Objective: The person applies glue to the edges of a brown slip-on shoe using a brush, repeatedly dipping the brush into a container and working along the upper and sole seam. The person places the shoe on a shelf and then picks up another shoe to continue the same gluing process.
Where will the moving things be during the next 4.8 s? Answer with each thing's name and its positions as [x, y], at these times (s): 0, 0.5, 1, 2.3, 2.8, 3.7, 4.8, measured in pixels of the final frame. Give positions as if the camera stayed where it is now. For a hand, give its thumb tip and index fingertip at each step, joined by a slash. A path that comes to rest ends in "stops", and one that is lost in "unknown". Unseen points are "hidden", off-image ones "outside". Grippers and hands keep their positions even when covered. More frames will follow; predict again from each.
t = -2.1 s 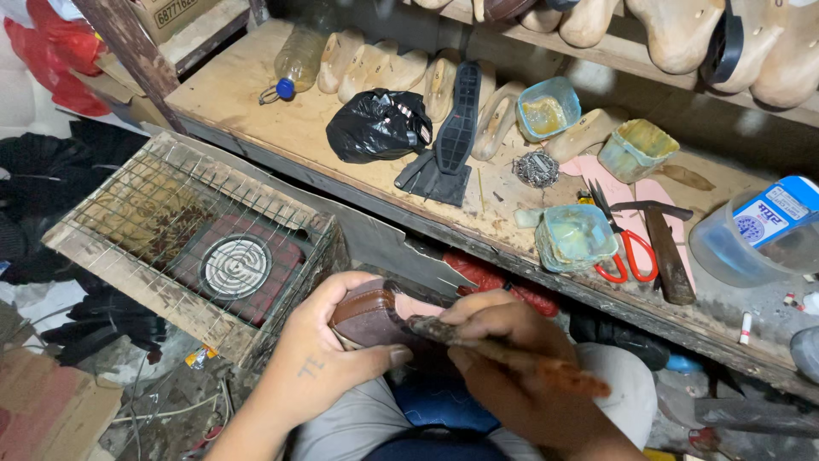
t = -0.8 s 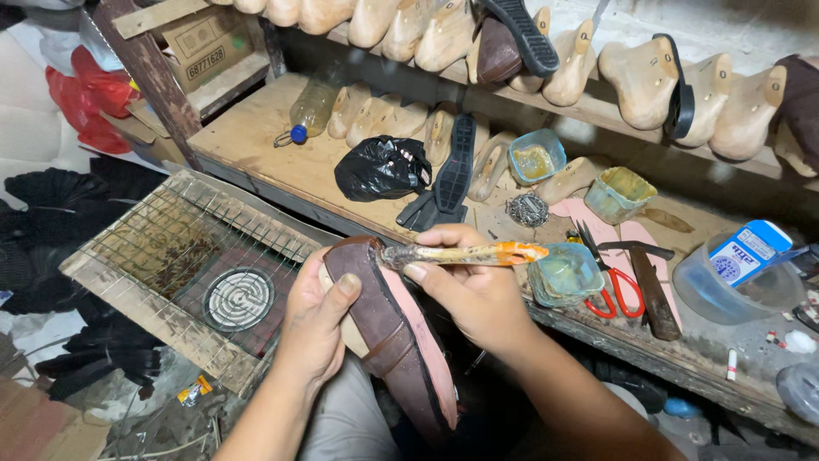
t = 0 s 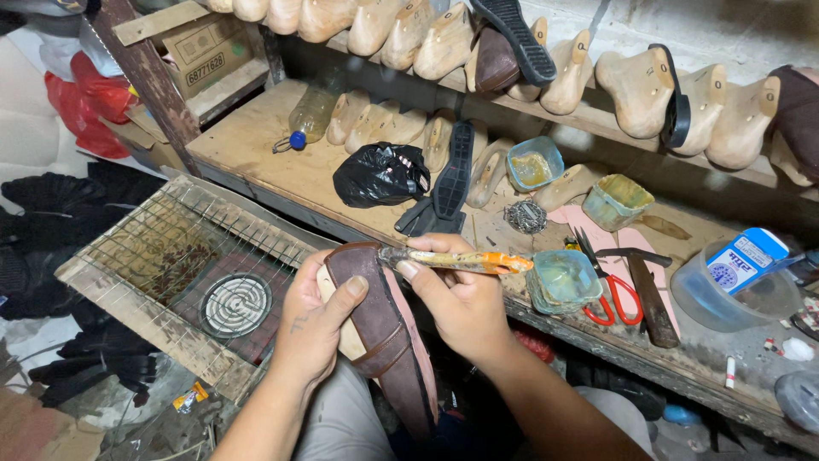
brown slip-on shoe: [384, 336] [387, 344] [386, 346] [379, 345] [377, 348] [337, 327] [314, 365]
orange-handled glue brush: [454, 261] [445, 270] [443, 278] [458, 292] [458, 268] [449, 352] [600, 255]
left hand: [361, 281]/[351, 254] [351, 269]/[357, 258] [344, 263]/[364, 258] [340, 263]/[354, 258] [342, 273]/[362, 256] [276, 251]/[308, 244] [284, 403]/[269, 360]
right hand: [410, 272]/[413, 245] [405, 277]/[403, 256] [404, 289]/[403, 266] [427, 304]/[418, 295] [424, 273]/[422, 260] [412, 375]/[411, 369] [579, 258]/[592, 258]

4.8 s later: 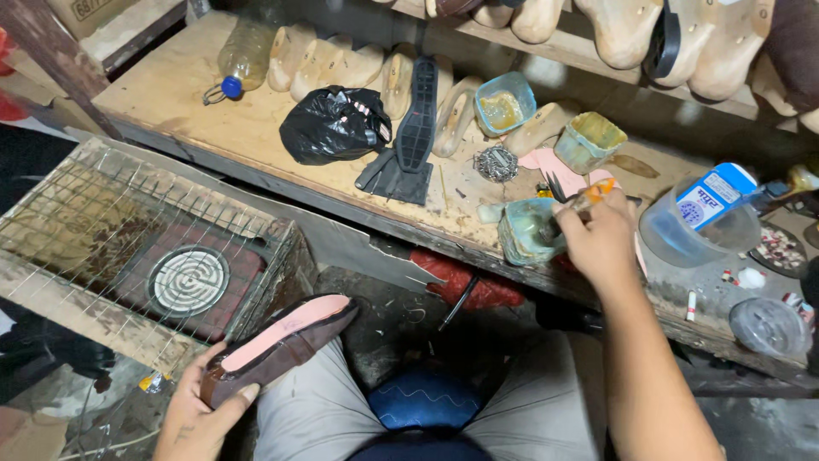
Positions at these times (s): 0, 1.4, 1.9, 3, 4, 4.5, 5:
brown slip-on shoe: [279, 346] [341, 257] [373, 221] [358, 212] [351, 213] [345, 221] [346, 227]
orange-handled glue brush: [578, 205] [573, 238] [507, 233] [484, 312] [472, 349] [477, 359] [463, 361]
left hand: [249, 390]/[227, 346] [338, 357]/[297, 290] [369, 329]/[328, 249] [373, 321]/[324, 249] [365, 316]/[315, 242] [357, 312]/[311, 237] [355, 316]/[312, 236]
right hand: [557, 210]/[570, 209] [564, 226]/[544, 237] [455, 257]/[459, 219] [416, 304]/[432, 271] [405, 345]/[418, 312] [410, 353]/[417, 326] [400, 361]/[402, 369]

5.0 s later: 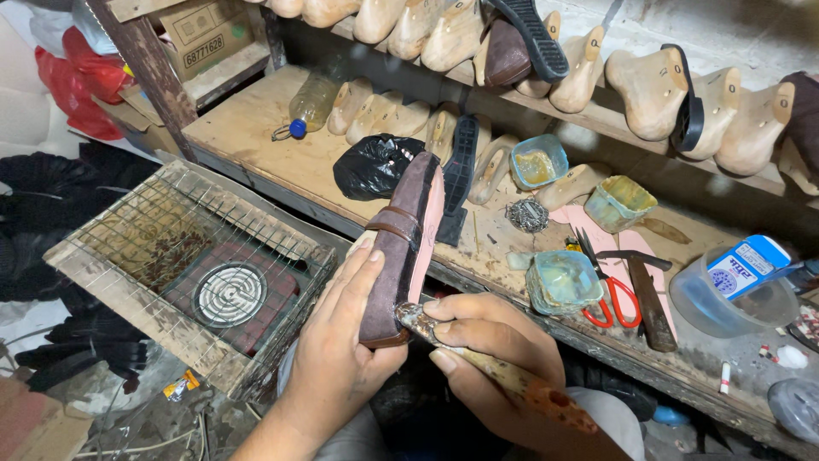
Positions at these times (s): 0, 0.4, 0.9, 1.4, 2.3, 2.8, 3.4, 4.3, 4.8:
brown slip-on shoe: [402, 248] [402, 255] [406, 263] [411, 278] [408, 272] [401, 303] [386, 289] outside outside
orange-handled glue brush: [494, 366] [499, 372] [496, 366] [503, 361] [497, 336] [569, 255] [576, 322] hidden hidden
left hand: [399, 327]/[377, 252] [401, 330]/[371, 252] [404, 337]/[375, 254] [411, 345]/[388, 265] [412, 347]/[376, 261] [398, 382]/[360, 306] [380, 366]/[342, 290] outside outside
right hand: [439, 363]/[444, 364] [447, 363]/[448, 340] [444, 356]/[448, 333] [451, 352]/[454, 334] [457, 331]/[461, 309] [523, 248]/[531, 227] [524, 327]/[527, 304] [646, 330]/[637, 312] unknown

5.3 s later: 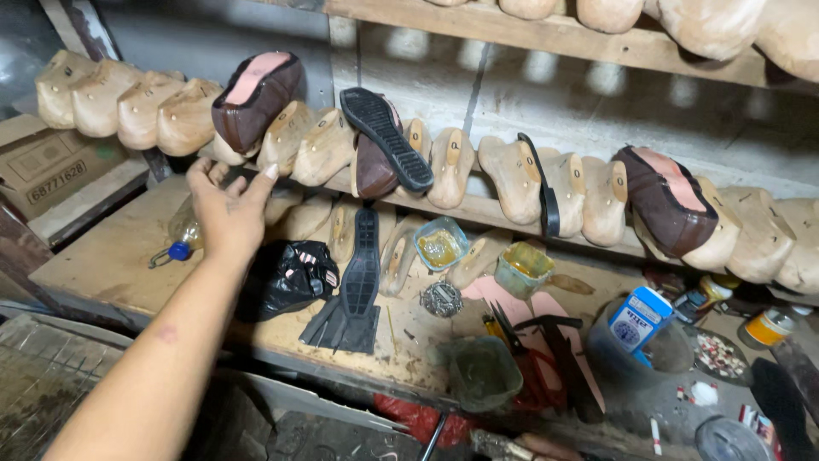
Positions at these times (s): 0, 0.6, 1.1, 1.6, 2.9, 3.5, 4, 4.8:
orange-handled glue brush: [527, 449] [655, 449] [463, 429] outside outside outside outside outside
black rubber sole: [386, 138] [386, 138] [386, 138] [386, 138] [455, 136] [472, 176] stops
brown slip-on shoe: [374, 164] [374, 164] [374, 164] [374, 164] [374, 164] [382, 142] [342, 176] outside
left hand: [277, 165]/[211, 145] [323, 434]/[315, 421] unknown
right hand: [562, 434]/[548, 419] [669, 448]/[634, 428] [464, 404]/[451, 386] [466, 459]/[440, 448] [500, 453]/[469, 446] [507, 448]/[474, 443] outside/[493, 431] outside/[470, 418]

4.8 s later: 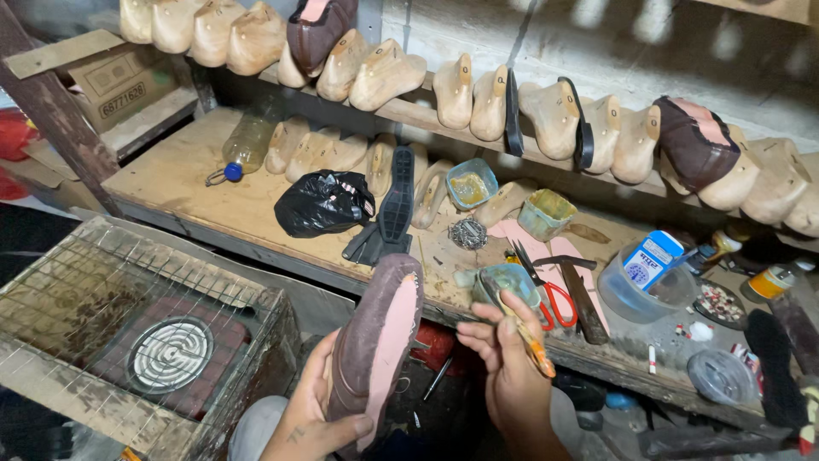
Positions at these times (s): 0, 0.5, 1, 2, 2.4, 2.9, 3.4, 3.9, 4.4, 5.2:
orange-handled glue brush: [518, 328] [405, 376] [540, 266] [554, 265] [579, 284] [497, 315] [484, 343] [493, 324] [483, 332] [479, 342]
brown slip-on shoe: [377, 348] [401, 425] [350, 391] [340, 378] [329, 366] [364, 367] [360, 360] stops
left hand: [367, 419]/[349, 329] [351, 384]/[405, 388] [312, 389]/[361, 378] [310, 374]/[357, 361] [295, 345]/[358, 337] [334, 356]/[387, 342] [325, 363]/[366, 313] [334, 368]/[368, 299] [336, 367]/[366, 296] [331, 365]/[357, 301]
right hand: [509, 324]/[505, 296] [397, 405]/[394, 344] [527, 268]/[537, 259] [546, 261]/[545, 263] [588, 274]/[570, 278] [484, 318]/[480, 301] [453, 343]/[462, 320] [463, 325]/[473, 302] [454, 332]/[464, 308] [448, 341]/[458, 316]

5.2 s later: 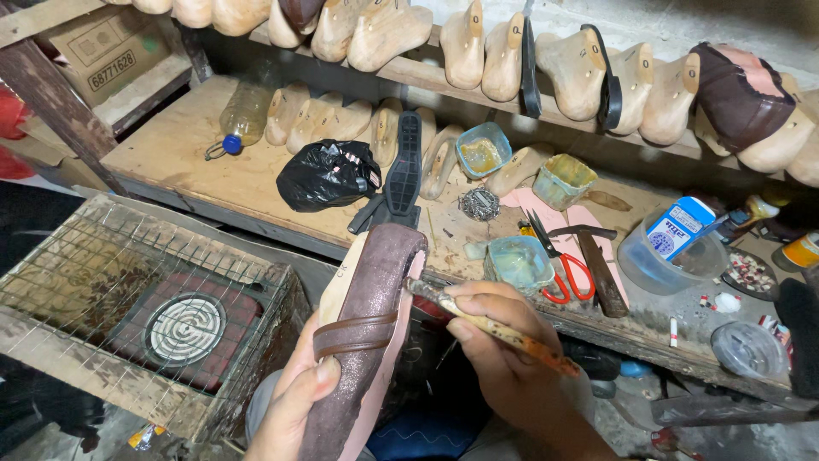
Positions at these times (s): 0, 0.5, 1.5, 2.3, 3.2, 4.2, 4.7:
orange-handled glue brush: [491, 328] [487, 323] [469, 336] [332, 275] [356, 347] [374, 343] [368, 335]
brown slip-on shoe: [366, 341] [363, 344] [356, 341] [285, 365] [249, 408] [260, 393] [252, 393]
left hand: [328, 357]/[358, 283] [331, 361]/[358, 282] [323, 354]/[347, 279] [249, 362]/[292, 332] [206, 402]/[248, 363] [228, 379]/[248, 339] [213, 376]/[246, 336]
right hand: [457, 326]/[468, 300] [455, 322]/[466, 298] [440, 343]/[442, 315] [309, 297]/[306, 287] [314, 361]/[318, 334] [332, 354]/[330, 331] [324, 346]/[322, 320]

